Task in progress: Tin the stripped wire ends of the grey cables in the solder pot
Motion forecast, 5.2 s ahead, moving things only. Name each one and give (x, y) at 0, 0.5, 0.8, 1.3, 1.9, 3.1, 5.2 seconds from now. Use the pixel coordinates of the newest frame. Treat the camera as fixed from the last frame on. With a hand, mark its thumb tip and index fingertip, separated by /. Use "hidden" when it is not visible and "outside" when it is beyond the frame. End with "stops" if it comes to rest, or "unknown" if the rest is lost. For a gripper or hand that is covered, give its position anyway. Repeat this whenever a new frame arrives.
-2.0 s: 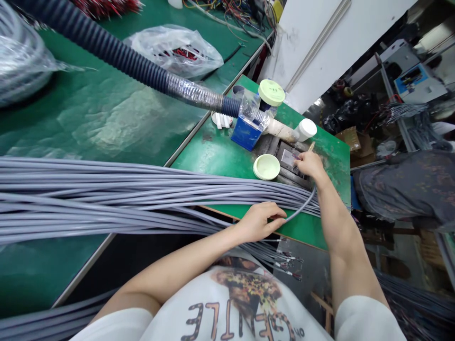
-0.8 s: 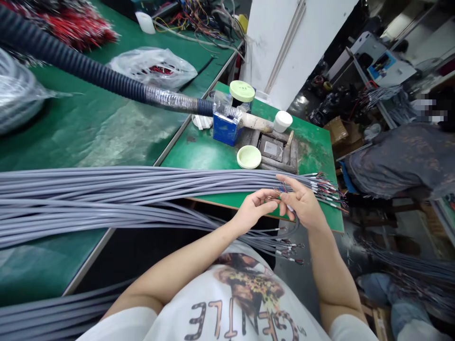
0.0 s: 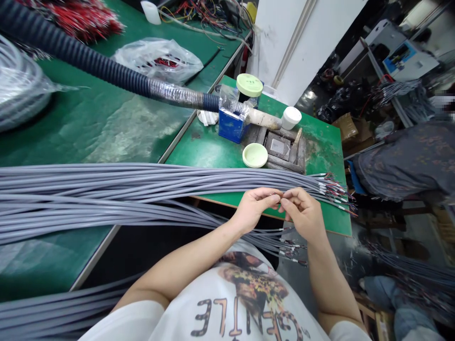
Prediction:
grey cable with stripped wire ends: (289, 227) (286, 225) (281, 223) (279, 222) (297, 207) (291, 193) hidden
left hand: (281, 198)/(282, 196) (277, 195)/(278, 193) (276, 192)/(275, 192) (275, 189)/(272, 191) (278, 195)/(280, 193) (278, 197)/(281, 194) unknown
right hand: (283, 201)/(283, 201) (281, 197)/(279, 201) (281, 193)/(277, 197) (280, 188)/(278, 192) (293, 156)/(293, 161) (286, 148)/(287, 149) unknown

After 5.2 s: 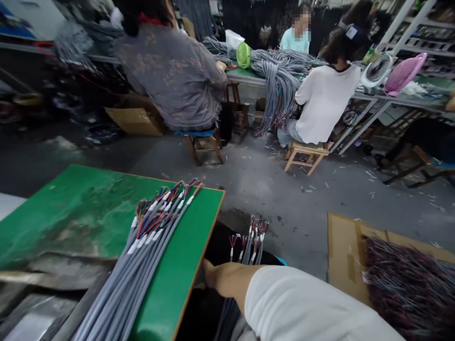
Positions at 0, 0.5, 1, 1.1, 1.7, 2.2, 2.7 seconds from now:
grey cable with stripped wire ends: hidden hidden hidden hidden (153, 303) outside outside

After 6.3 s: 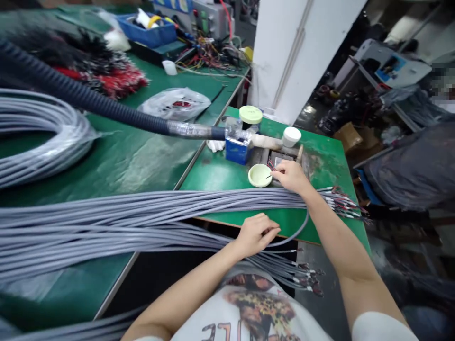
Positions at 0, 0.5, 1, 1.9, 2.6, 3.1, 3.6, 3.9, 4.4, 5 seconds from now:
grey cable with stripped wire ends: (297, 234) (289, 227) (289, 226) (294, 218) (291, 222) (290, 223) (295, 217) (296, 216) (296, 222) (283, 204)
left hand: (278, 232)/(278, 232) (278, 230)/(278, 229) (277, 230)/(278, 229) (277, 230)/(279, 229) (278, 230)/(278, 229) (278, 230)/(279, 230) (278, 230)/(279, 230) (278, 230)/(279, 230) (277, 229)/(280, 229) (275, 209)/(279, 211)
right hand: (272, 173)/(279, 180) (259, 170)/(262, 174) (260, 170)/(263, 172) (288, 162)/(290, 163) (267, 167)/(273, 172) (262, 171)/(265, 172) (288, 159)/(292, 161) (287, 160)/(291, 162) (286, 162)/(292, 169) (276, 206)/(284, 221)

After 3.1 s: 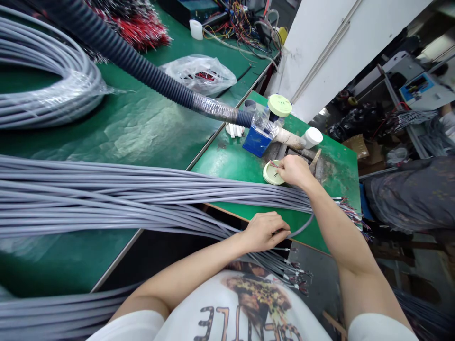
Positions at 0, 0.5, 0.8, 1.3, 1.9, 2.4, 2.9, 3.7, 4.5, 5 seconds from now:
grey cable with stripped wire ends: (302, 229) (306, 223) (305, 222) (308, 229) (305, 210) (290, 231) (299, 250) (295, 250) (328, 262) (311, 237)
left hand: (289, 234)/(289, 233) (290, 234)/(289, 233) (289, 233)/(289, 233) (289, 233)/(290, 232) (295, 214)/(297, 216) (290, 212)/(294, 224) (295, 228)/(298, 229) (289, 222)/(292, 224) (291, 232)/(293, 229) (279, 221)/(280, 217)
right hand: (280, 170)/(282, 170) (307, 162)/(309, 165) (304, 163)/(306, 165) (307, 165)/(311, 174) (298, 211)/(302, 228) (289, 234)/(283, 240) (303, 231)/(302, 230) (309, 226)/(305, 217) (320, 189)/(311, 183) (296, 169)/(290, 168)

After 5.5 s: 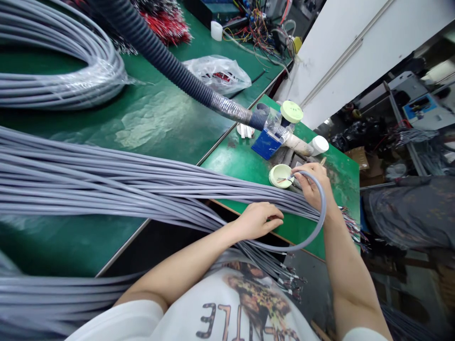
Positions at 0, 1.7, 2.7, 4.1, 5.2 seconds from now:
grey cable with stripped wire ends: (311, 237) (302, 211) (307, 270) (299, 250) (305, 268)
left hand: (282, 222)/(285, 221) (283, 214)/(285, 216) (304, 242)/(304, 247) (298, 233)/(289, 233) (299, 230)/(292, 231)

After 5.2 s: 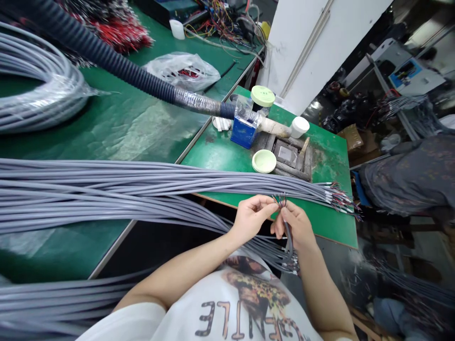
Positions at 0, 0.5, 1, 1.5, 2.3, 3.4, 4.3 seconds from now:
grey cable with stripped wire ends: (289, 239) (295, 236) (299, 219) (296, 213) (304, 232) (294, 201) (291, 199)
left hand: (279, 205)/(275, 208) (280, 202)/(277, 204) (274, 202)/(274, 205) (273, 201)/(274, 205) (273, 202)/(273, 205) (295, 199)/(292, 197) (269, 203)/(267, 202)
right hand: (282, 209)/(275, 213) (289, 195)/(289, 199) (299, 158)/(307, 165) (293, 155)/(296, 160) (309, 180)/(305, 190) (302, 214)/(292, 206) (334, 199)/(327, 190)

